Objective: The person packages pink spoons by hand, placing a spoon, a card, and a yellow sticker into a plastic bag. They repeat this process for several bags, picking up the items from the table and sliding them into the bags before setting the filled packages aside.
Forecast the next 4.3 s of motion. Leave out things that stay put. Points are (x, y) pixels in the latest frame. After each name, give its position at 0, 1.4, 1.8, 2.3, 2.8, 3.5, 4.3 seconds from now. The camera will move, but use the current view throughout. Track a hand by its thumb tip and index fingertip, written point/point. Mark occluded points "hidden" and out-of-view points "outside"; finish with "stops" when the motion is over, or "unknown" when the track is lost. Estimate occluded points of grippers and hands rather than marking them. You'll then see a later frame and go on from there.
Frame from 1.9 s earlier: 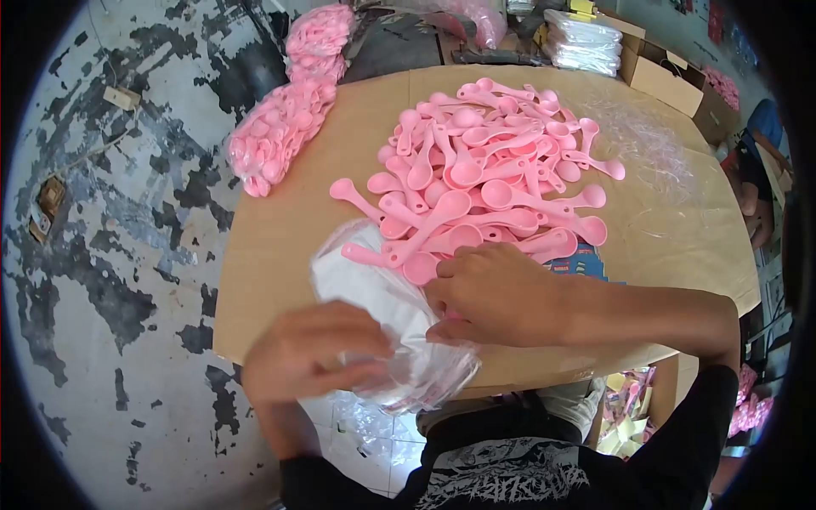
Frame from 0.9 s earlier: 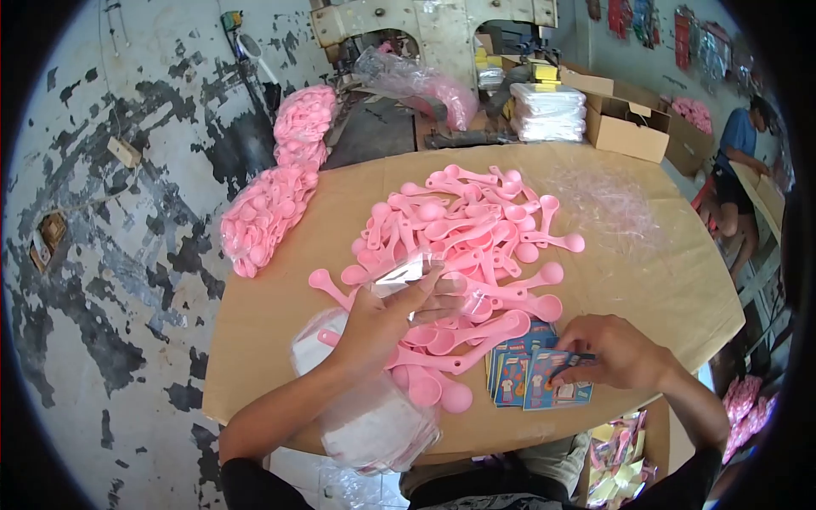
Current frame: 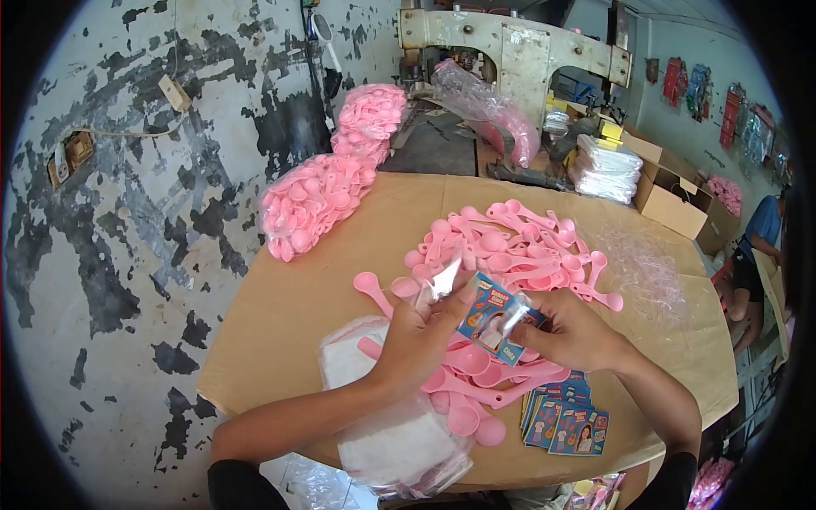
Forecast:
clear plastic bag: (462, 298) (458, 274) (473, 290) (457, 293) (461, 300) (525, 346) (514, 362)
blue picture card with yellow back: (500, 319) (397, 265) (423, 283) (416, 289) (423, 298) (470, 345) (521, 396)
pink plastic spoon: hidden (552, 286) (543, 292) (520, 310) (500, 316) (523, 344) (497, 368)
left hand: (470, 291)/(475, 273) (431, 267)/(418, 225) (454, 295)/(444, 243) (473, 307)/(454, 260) (487, 332)/(468, 273) (522, 387)/(533, 306) (493, 334)/(507, 315)
right hand: (508, 332)/(496, 321) (554, 274)/(552, 303) (572, 278)/(532, 299) (535, 326)/(538, 298) (545, 308)/(545, 306) (541, 305)/(550, 310) (507, 322)/(501, 304)

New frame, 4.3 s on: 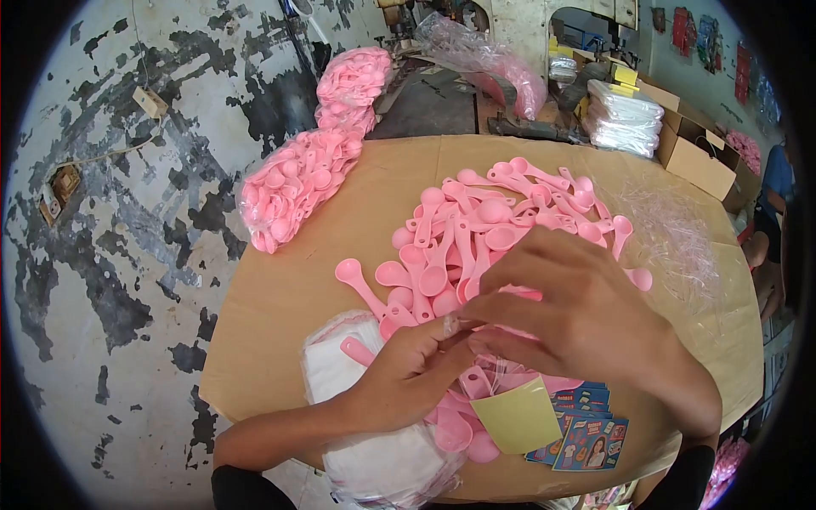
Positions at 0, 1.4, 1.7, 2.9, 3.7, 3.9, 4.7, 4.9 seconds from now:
clear plastic bag: (504, 386) (502, 389) (507, 388) (491, 369) (489, 373) (489, 374) (627, 492) hidden
blue picture card with yellow back: (518, 417) (502, 415) (506, 412) (489, 384) (488, 382) (488, 384) (630, 497) hidden
pink plastic spoon: (482, 393) (477, 373) (482, 369) (465, 337) hidden hidden hidden hidden
left hand: (480, 347)/(501, 318) (477, 315)/(502, 312) (479, 329)/(501, 322) (460, 309)/(484, 285) (452, 324)/(471, 328) (466, 335)/(469, 331) (440, 322)/(447, 253) (422, 405)/(428, 394)
right hand: (496, 334)/(485, 314) (663, 229)/(657, 217) (688, 192)/(663, 175) (515, 330)/(493, 311) (550, 323)/(524, 329) (556, 323)/(529, 328) (652, 426)/(649, 403) (491, 489)/(495, 464)

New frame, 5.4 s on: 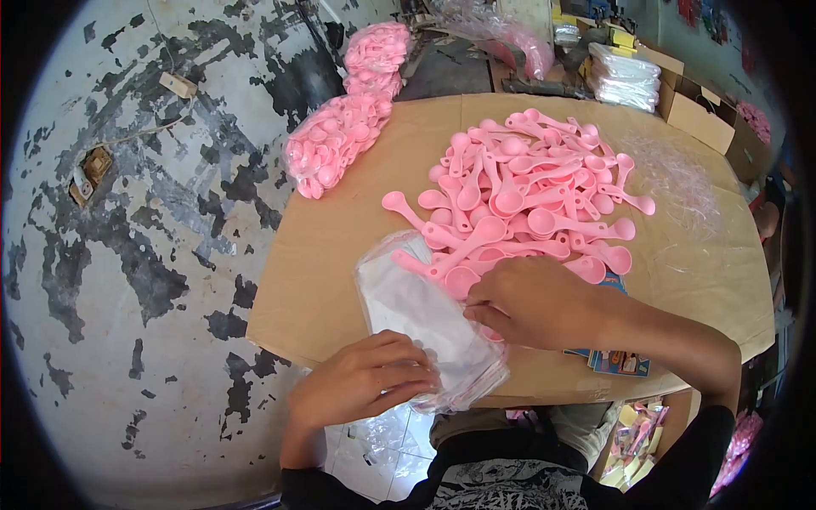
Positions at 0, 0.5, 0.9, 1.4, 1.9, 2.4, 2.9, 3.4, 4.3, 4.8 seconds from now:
clear plastic bag: (436, 325) (527, 231) (503, 194) (478, 177) (472, 176) (456, 166) (487, 178) (489, 189) (476, 175) (465, 165)
blue picture card with yellow back: hidden hidden (624, 274) (541, 185) (515, 181) (529, 157) (517, 190) (516, 198) (439, 172) (424, 163)
pink plastic spoon: hidden hidden hidden hidden hidden hidden hidden hidden (545, 272) (571, 162)
left hand: (424, 395)/(430, 379) (536, 217)/(548, 204) (520, 186)/(526, 178) (483, 170)/(497, 161) (472, 156)/(492, 148) (460, 153)/(483, 146) (493, 183)/(502, 165) (488, 173)/(500, 151) (482, 177)/(468, 142) (457, 157)/(444, 131)
right hand: (480, 317)/(495, 311) (618, 320)/(616, 286) (637, 278)/(638, 275) (557, 188)/(544, 183) (532, 189)/(526, 187) (547, 161)/(536, 163) (537, 199)/(524, 194) (530, 201)/(520, 201) (560, 280)/(561, 262) (580, 175)/(575, 177)

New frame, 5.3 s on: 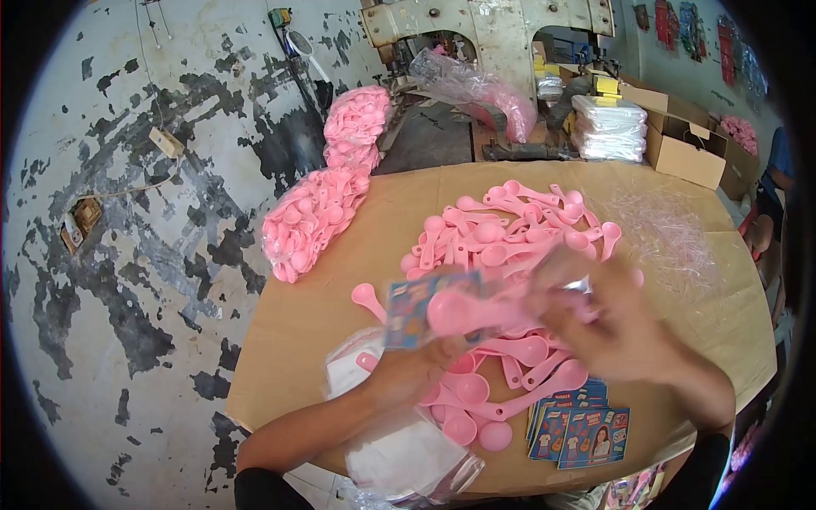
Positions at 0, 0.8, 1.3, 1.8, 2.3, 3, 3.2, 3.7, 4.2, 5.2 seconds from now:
clear plastic bag: (478, 303) (519, 383) (532, 379) (502, 380) (500, 400) (510, 400) (508, 403) (495, 355) (495, 345) (492, 353)
blue picture card with yellow back: (436, 310) (511, 415) (515, 425) (497, 419) (496, 423) (502, 429) (500, 431) (497, 382) (497, 373) (492, 364)
pink plastic spoon: (491, 311) (541, 367) (550, 380) (525, 369) (522, 377) (530, 382) (529, 385) (503, 336) (507, 328) (498, 320)
left hand: (452, 327)/(459, 266) (523, 394)/(544, 355) (511, 384)/(533, 362) (485, 344)/(502, 318) (499, 354)/(510, 323) (495, 362)/(506, 314) (497, 365)/(506, 320) (465, 304)/(485, 282) (459, 300)/(482, 281) (470, 315)/(488, 296)
right hand: (543, 310)/(544, 291) (544, 322)/(527, 243) (547, 305)/(533, 258) (535, 290)/(529, 273) (520, 333)/(524, 322) (531, 333)/(534, 307) (525, 334)/(530, 313) (638, 201)/(630, 197) (520, 316)/(504, 298) (522, 306)/(504, 299)

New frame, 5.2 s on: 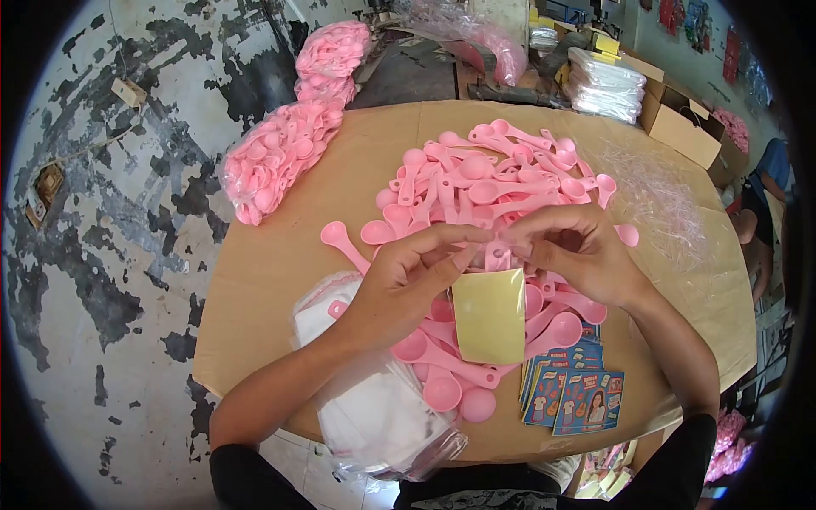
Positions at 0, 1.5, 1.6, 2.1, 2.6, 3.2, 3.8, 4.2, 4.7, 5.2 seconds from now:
clear plastic bag: (490, 303) (594, 506) hidden hidden hidden hidden hidden hidden hidden hidden
blue picture card with yellow back: (490, 316) (596, 509) hidden hidden hidden hidden hidden hidden hidden hidden
clear plastic bag: hidden hidden hidden (384, 407) (429, 395) (441, 200) (440, 235) (428, 229) (381, 209) (419, 219)
blue picture card with yellow back: hidden hidden hidden hidden hidden (592, 398) (565, 288) (470, 251) (493, 193) (481, 213)
clear plastic bag: hidden hidden hidden hidden hidden (397, 189) (332, 174) stops
left hand: (465, 257)/(484, 236) (326, 189)/(348, 228) (353, 391)/(336, 382) (366, 465)/(376, 445) (369, 469)/(378, 443) (443, 188)/(456, 169) (452, 226)/(469, 217) (433, 218)/(454, 206) (387, 192)/(410, 182) (411, 205)/(439, 193)
right hand: (526, 250)/(505, 240) (619, 400)/(616, 372) (493, 452)/(499, 421) (413, 405)/(429, 391) (467, 367)/(452, 354) (600, 400)/(592, 354) (578, 265)/(582, 272) (493, 246)/(480, 243) (522, 198)/(510, 207) (511, 219)/(499, 224)

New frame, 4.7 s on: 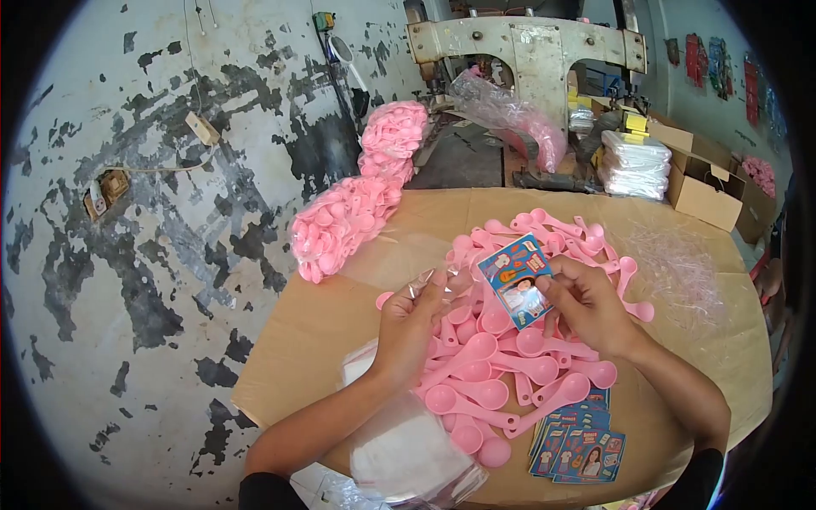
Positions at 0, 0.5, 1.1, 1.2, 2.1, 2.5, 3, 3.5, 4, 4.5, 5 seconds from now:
clear plastic bag: (433, 288) (462, 298) (485, 311) (481, 321) (517, 347) (496, 364) (477, 314) (457, 299) (524, 300) (537, 361) (525, 374)
blue picture card with yellow back: (520, 280) (510, 297) (475, 315) (481, 323) (481, 345) (450, 351) (439, 305) (428, 297) (477, 303) (536, 378) (522, 406)
pink plastic spoon: hidden hidden hidden hidden hidden hidden (551, 339) (560, 308) (557, 312) (533, 356) (533, 365)
left hand: (439, 276)/(457, 269) (457, 287)/(479, 279) (509, 342)/(515, 310) (477, 300)/(482, 269) (501, 379)/(500, 285) (502, 404)/(506, 308) (484, 328)/(471, 284) (465, 304)/(452, 262) (485, 333)/(482, 281) (536, 407)/(531, 303) (518, 374)/(537, 345)
right hand: (542, 285)/(534, 292) (532, 302)/(524, 305) (517, 327)/(506, 316) (518, 332)/(511, 321) (525, 354)/(511, 332) (523, 385)/(519, 371) (563, 344)/(566, 326) (563, 309)/(573, 320) (586, 299)/(585, 289) (570, 353)/(568, 344) (537, 329)/(527, 307)

